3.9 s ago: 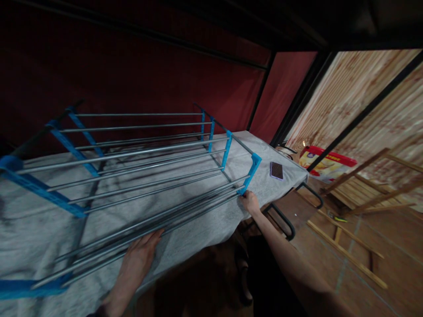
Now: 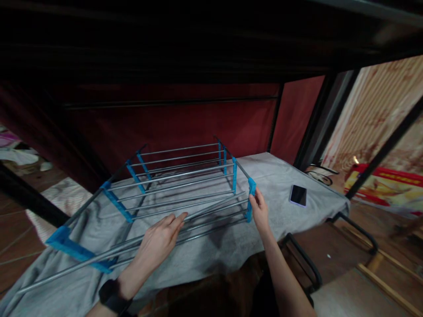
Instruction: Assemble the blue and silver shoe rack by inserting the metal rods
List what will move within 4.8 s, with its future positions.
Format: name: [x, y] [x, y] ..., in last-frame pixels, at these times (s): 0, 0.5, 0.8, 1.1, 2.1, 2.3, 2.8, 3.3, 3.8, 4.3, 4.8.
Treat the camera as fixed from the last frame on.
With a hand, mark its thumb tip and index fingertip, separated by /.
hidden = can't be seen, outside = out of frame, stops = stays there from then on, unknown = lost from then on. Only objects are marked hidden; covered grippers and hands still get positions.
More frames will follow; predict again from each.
blue and silver shoe rack: [182, 192] [183, 194] [183, 193] [185, 192] [182, 197] [182, 197] [177, 201] stops
silver metal rod: [173, 224] [178, 216] [182, 213] [183, 213] [172, 212] [173, 216] [181, 216] [177, 215] [176, 216] [178, 213] [179, 213]
left hand: [180, 225]/[187, 214] [186, 218]/[191, 209] [188, 217]/[193, 208] [188, 217]/[193, 207] [145, 226]/[152, 221] [106, 239]/[110, 219] [65, 255]/[59, 232] [64, 254]/[64, 235] [65, 248]/[61, 237] [69, 247]/[62, 235] [72, 247]/[65, 231]
right hand: [252, 197]/[254, 187] [252, 196]/[253, 187] [252, 196]/[254, 186] [252, 196]/[253, 186] [234, 207]/[232, 196] [234, 203]/[231, 193] [235, 201]/[231, 193] stops

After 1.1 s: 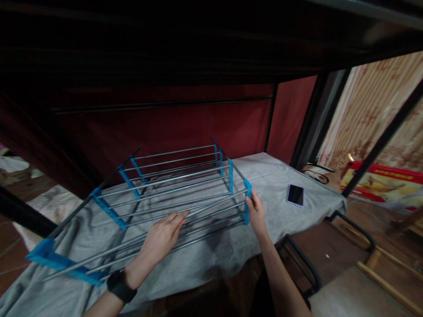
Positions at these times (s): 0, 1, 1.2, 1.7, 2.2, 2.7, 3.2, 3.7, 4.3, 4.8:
blue and silver shoe rack: [178, 197] [176, 202] [176, 202] [171, 206] [170, 204] [170, 205] [169, 204] [170, 205] [170, 205] [178, 202]
silver metal rod: [177, 218] [166, 218] [167, 222] [176, 222] [172, 220] [170, 221] [173, 219] stops
left hand: [182, 222]/[188, 212] [136, 235]/[144, 229] [94, 250]/[99, 229] [48, 270]/[43, 246] [47, 269]/[48, 248] [48, 263]/[44, 251] [53, 261]/[46, 248] [57, 261]/[49, 244] [61, 262]/[52, 239] [84, 269]/[83, 257]
right hand: [248, 199]/[250, 188] [230, 210]/[228, 199] [229, 207]/[226, 196] [231, 204]/[226, 196] stops

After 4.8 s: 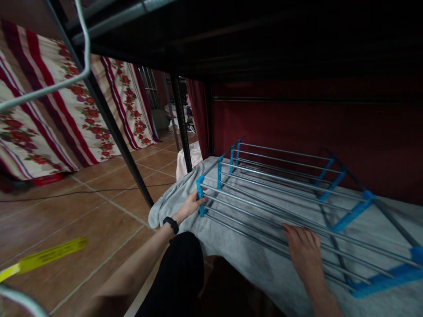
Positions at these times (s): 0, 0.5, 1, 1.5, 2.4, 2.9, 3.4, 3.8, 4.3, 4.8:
blue and silver shoe rack: [274, 197] [274, 198] [274, 198] [274, 199] [273, 198] [272, 197] [274, 198] [272, 196] [266, 192] [263, 190]
right hand: [285, 235]/[283, 226] [287, 236]/[284, 227] [286, 236]/[284, 227] [288, 237]/[283, 227] [305, 273]/[295, 267] [284, 262]/[275, 248] [277, 253]/[275, 251] [277, 252]/[274, 251] [381, 286]/[372, 278] [361, 283]/[358, 278]

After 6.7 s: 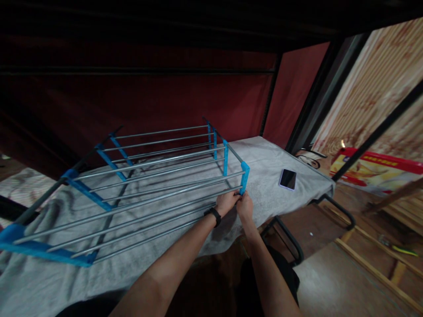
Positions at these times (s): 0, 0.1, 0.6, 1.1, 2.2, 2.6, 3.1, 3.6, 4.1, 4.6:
left hand: [240, 196]/[241, 195] [239, 197]/[241, 195] [238, 197]/[242, 193] [237, 196]/[240, 192] [229, 192]/[236, 187] [230, 190]/[236, 185] [231, 191]/[236, 186] [232, 191]/[237, 185] [165, 250]/[175, 237] [206, 212]/[212, 207]
right hand: [241, 199]/[238, 194] [241, 199]/[238, 194] [241, 200]/[238, 194] [239, 199]/[236, 194] [240, 188]/[238, 183] [240, 188]/[238, 184] [240, 188]/[238, 185] [240, 190]/[238, 184] [244, 192]/[238, 194] [239, 193]/[238, 191]

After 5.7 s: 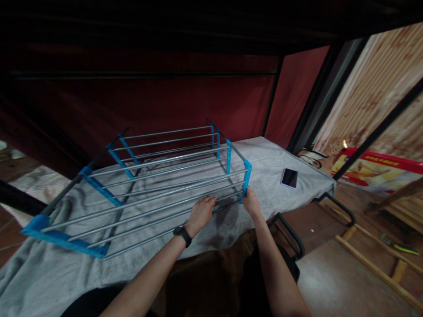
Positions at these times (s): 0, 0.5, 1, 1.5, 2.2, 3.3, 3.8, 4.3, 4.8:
left hand: [213, 205]/[217, 200] [213, 205]/[218, 201] [214, 204]/[218, 201] [212, 213]/[219, 202] [105, 275]/[112, 264] [108, 260]/[109, 252] [109, 257]/[108, 255] [113, 253]/[107, 253] [114, 250]/[108, 250]
right hand: [244, 197]/[241, 191] [244, 197]/[241, 191] [244, 197]/[240, 190] [245, 196]/[242, 190] [215, 222]/[212, 219] [205, 220]/[203, 219] [205, 219]/[202, 219] [204, 219]/[202, 217] [208, 217]/[204, 215]

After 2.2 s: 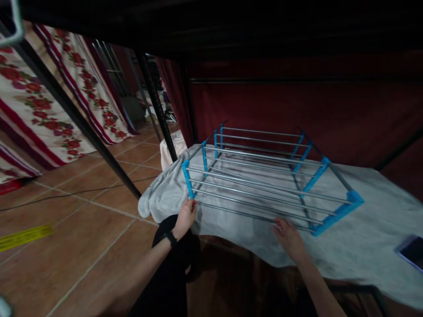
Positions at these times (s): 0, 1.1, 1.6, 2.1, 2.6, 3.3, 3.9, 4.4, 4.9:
blue and silver shoe rack: [255, 175] [254, 174] [254, 170] [249, 167] [250, 168] [251, 172] stops
left hand: [195, 208]/[199, 205] [194, 201]/[195, 196] [195, 199]/[195, 197] [199, 198]/[196, 196] [201, 197]/[197, 194] [198, 200]/[196, 197] [196, 200]/[197, 196] [198, 200]/[196, 198] [197, 199]/[198, 193]
right hand: [276, 228]/[273, 223] [265, 219]/[261, 217] [264, 218]/[261, 216] [265, 217]/[262, 215] [269, 218]/[265, 214] [325, 230]/[330, 230] [312, 223]/[318, 225] unknown

